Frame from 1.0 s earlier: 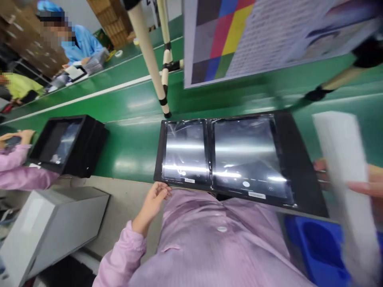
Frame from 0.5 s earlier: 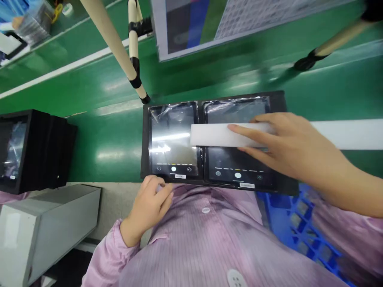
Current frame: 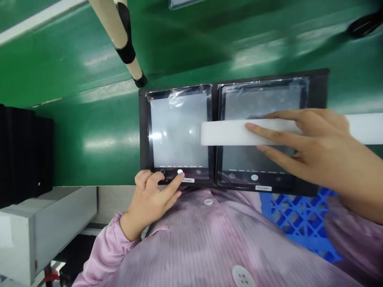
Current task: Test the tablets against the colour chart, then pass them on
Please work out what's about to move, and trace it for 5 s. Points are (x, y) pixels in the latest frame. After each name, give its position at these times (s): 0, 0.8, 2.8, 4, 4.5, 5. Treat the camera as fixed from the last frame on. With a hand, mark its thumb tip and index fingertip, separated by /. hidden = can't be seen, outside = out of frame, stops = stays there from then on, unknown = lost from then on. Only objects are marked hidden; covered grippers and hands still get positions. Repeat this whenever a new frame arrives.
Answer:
white foam strip: (305, 132) (320, 119) outside stops
black tablet in film: (180, 136) (180, 136) (180, 136) hidden (189, 154) hidden
left hand: (177, 188)/(181, 176) (171, 193)/(175, 182) (186, 188)/(182, 166) unknown
right hand: (259, 143)/(250, 127) (263, 141)/(253, 122) (311, 175)/(377, 125) unknown

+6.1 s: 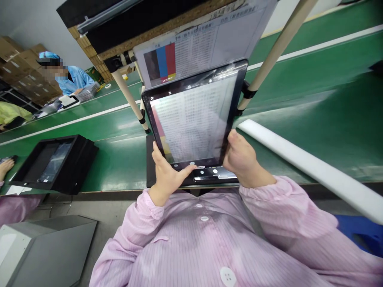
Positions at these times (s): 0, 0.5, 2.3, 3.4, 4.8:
black tablet in film: (194, 121) (188, 141) (167, 155) stops
black tablet in film: (212, 174) (212, 174) (212, 174) (185, 131) (186, 121)
left hand: (195, 165)/(152, 141) (156, 152)/(152, 140) (146, 156)/(149, 154) (190, 163)/(151, 140) (194, 168)/(150, 145)
right hand: (225, 128)/(208, 129) (223, 128)/(230, 84) (225, 137)/(217, 142) (233, 119)/(212, 106) (236, 125)/(199, 131)

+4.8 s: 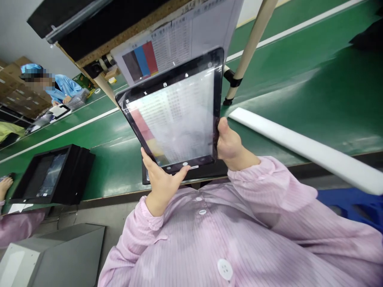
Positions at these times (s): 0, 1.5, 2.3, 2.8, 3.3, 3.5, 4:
black tablet in film: (177, 118) (205, 135) (220, 146) (210, 143) stops
left hand: (187, 165)/(141, 148) (175, 149)/(164, 137) unknown
right hand: (219, 118)/(188, 127) (267, 108)/(261, 67) (250, 111)/(237, 111) (226, 130)/(221, 124) (220, 141)/(213, 139) (232, 140)/(225, 143) (238, 139)/(233, 134)

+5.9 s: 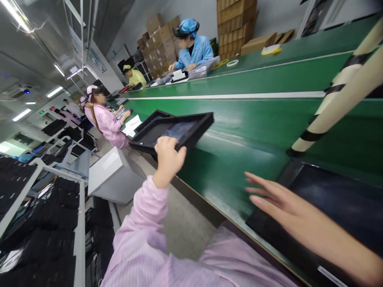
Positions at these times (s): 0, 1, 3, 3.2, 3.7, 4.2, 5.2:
black foam tray: (171, 132) hidden outside stops
black tablet in film: (178, 132) hidden outside outside outside outside outside
left hand: (183, 149)/(179, 148) (250, 206)/(241, 201) outside outside outside outside unknown

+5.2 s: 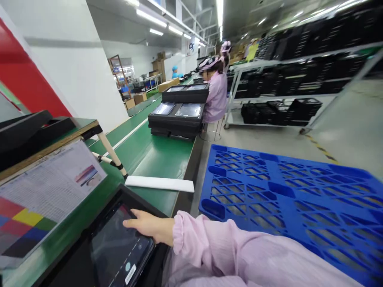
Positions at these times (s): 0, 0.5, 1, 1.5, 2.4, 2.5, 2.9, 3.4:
black tablet in film: (120, 247) (69, 253) (69, 263) (77, 235) (74, 228) (74, 227) (66, 233) (86, 277)
right hand: (123, 224)/(123, 219) (115, 230)/(104, 212) (104, 219)/(96, 242) (98, 225)/(88, 235) (95, 228)/(86, 224) (95, 227)/(85, 224) (96, 225)/(82, 234) (85, 252)/(77, 210)

